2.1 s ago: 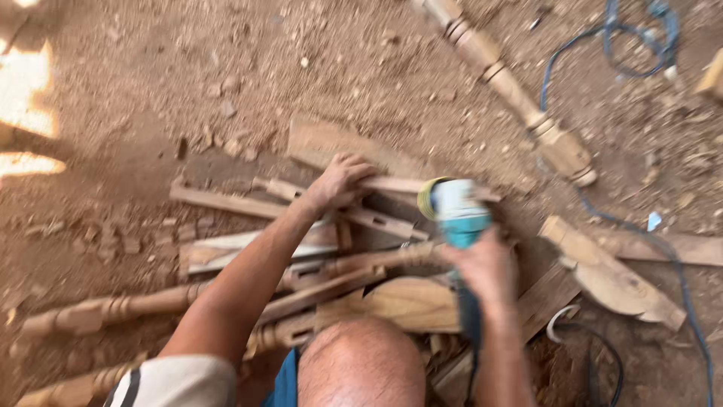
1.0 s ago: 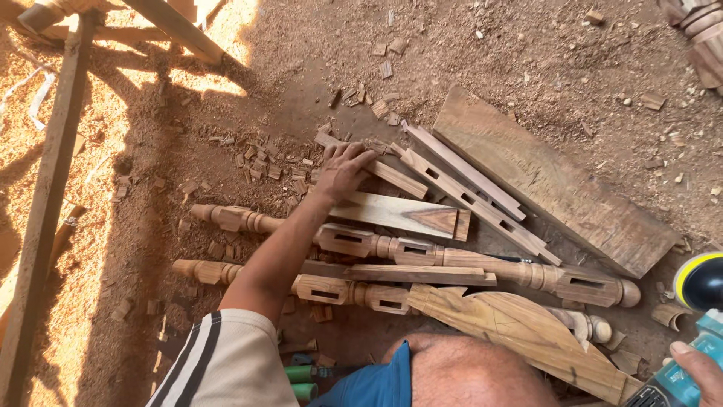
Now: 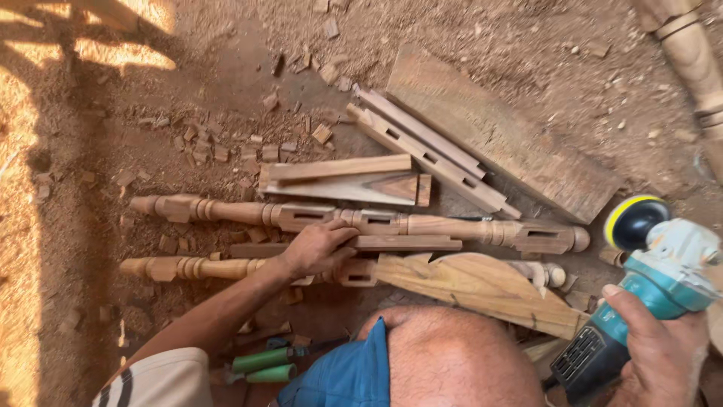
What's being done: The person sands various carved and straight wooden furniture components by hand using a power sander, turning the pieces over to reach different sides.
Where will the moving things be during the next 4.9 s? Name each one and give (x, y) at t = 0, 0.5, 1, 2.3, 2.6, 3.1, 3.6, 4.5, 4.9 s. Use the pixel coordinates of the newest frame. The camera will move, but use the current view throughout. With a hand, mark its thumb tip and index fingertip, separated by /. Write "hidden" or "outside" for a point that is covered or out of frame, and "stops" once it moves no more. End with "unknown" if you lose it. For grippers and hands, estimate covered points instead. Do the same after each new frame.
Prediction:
teal power sander with yellow disc: (644, 296) (631, 307) (579, 232) (579, 222) (663, 273) (643, 259) (525, 199) (570, 207) (589, 220)
reddish brown straight wooden slat: (393, 243) (526, 168) (512, 167) (521, 170) (531, 172) (522, 161) (533, 167) (516, 158) (526, 157)
left hand: (356, 256)/(359, 236) (489, 172)/(500, 146) (477, 166)/(486, 143) (476, 161)/(482, 140) (476, 162)/(480, 140) (471, 163)/(484, 132) (467, 155)/(483, 132) (470, 150)/(481, 125) (468, 149)/(482, 124)
right hand: (609, 292)/(650, 270) (598, 303)/(634, 284) (553, 239)/(593, 224) (546, 237)/(595, 229) (620, 271)/(644, 259) (607, 267)/(633, 253) (502, 214)/(555, 204) (540, 225)/(589, 215) (553, 235)/(605, 227)

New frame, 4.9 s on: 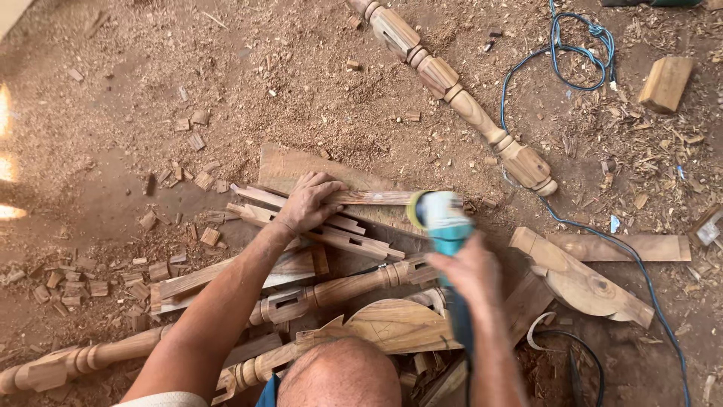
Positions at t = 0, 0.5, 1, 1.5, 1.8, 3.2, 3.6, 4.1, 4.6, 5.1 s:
teal power sander with yellow disc: (448, 237) (481, 247) (416, 224) (516, 261) (473, 239) (457, 236) (540, 283) (525, 284) (468, 246) (450, 244)
reddish brown straight wooden slat: (395, 198) (395, 201) (380, 199) (392, 202) (392, 198) (391, 201) (393, 205) (409, 216) (391, 203) (386, 207)
left hand: (341, 208)/(344, 186) (341, 211)/(344, 187) (340, 209)/(344, 186) (342, 203)/(346, 192) (345, 211)/(347, 190) (341, 211)/(343, 191) (360, 226)/(364, 198) (383, 190)/(402, 182) (353, 216)/(353, 197) (346, 218)/(346, 201)
right hand: (427, 259)/(463, 238) (456, 259)/(492, 247) (405, 251)/(435, 227) (492, 270)/(502, 256) (452, 257)/(478, 236) (436, 259)/(468, 234) (515, 291)/(528, 277) (502, 296)/(516, 277) (447, 263)/(475, 244) (429, 266)/(464, 245)

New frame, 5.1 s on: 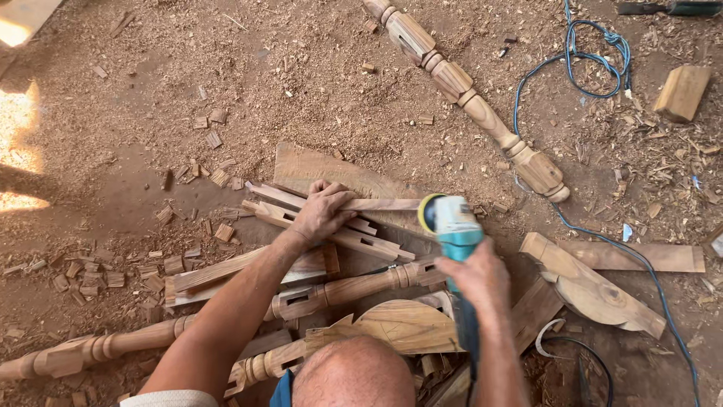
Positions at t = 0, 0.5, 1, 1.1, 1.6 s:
teal power sander with yellow disc: (459, 243) (423, 238) (476, 236) (447, 236) (511, 251)
right hand: (437, 264)/(473, 245) (410, 260)/(442, 237) (453, 256)/(487, 236) (428, 257)/(464, 234) (483, 264)/(499, 244)

